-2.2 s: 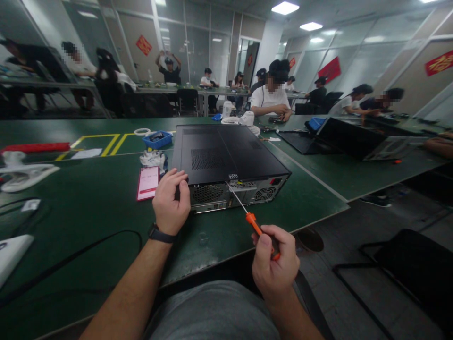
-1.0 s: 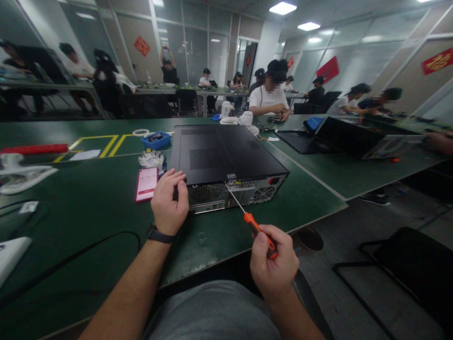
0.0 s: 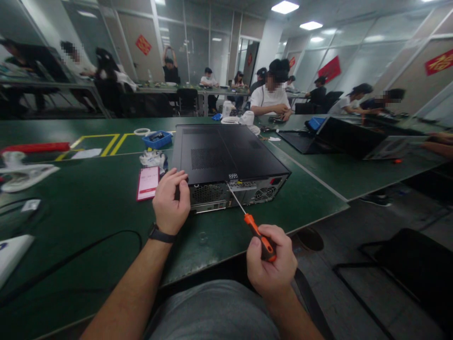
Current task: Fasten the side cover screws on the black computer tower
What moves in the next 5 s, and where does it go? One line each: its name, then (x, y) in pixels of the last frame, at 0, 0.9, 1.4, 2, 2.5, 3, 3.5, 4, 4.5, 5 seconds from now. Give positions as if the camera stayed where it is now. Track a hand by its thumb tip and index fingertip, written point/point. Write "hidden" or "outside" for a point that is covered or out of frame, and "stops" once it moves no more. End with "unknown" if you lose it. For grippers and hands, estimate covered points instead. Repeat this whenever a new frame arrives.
left hand: (185, 184)/(189, 177) (185, 184)/(189, 177) (184, 184)/(189, 177) (185, 184)/(189, 177) (184, 184)/(189, 177) (185, 184)/(189, 177) (185, 184)/(189, 177) (194, 194)/(188, 182) (232, 179)/(232, 187) (230, 182)/(232, 185)

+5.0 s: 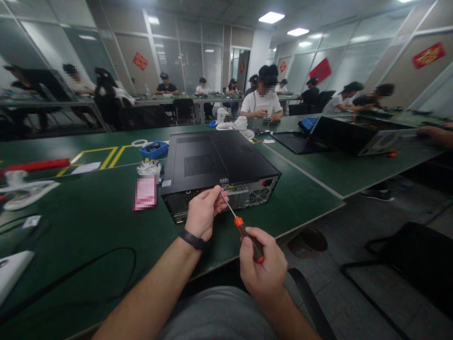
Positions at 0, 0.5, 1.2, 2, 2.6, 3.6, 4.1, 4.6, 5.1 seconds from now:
left hand: (221, 186)/(223, 190) (217, 186)/(224, 190) (216, 187)/(223, 190) (221, 185)/(224, 189) (220, 187)/(224, 190) (218, 187)/(226, 189) (219, 189)/(223, 192) (207, 195)/(208, 181) (211, 193)/(213, 181)
right hand: (246, 239)/(246, 231) (249, 238)/(248, 231) (250, 237)/(250, 228) (247, 238)/(248, 234) (244, 241)/(244, 239) (244, 244)/(238, 236) (246, 236)/(242, 231) (246, 235)/(244, 229) (250, 235)/(248, 229)

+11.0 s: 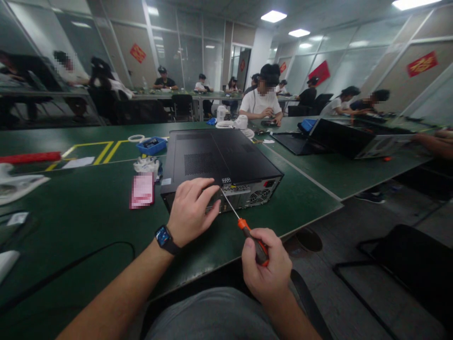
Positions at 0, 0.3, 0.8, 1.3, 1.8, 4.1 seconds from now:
left hand: (216, 201)/(219, 189) (213, 196)/(217, 181) stops

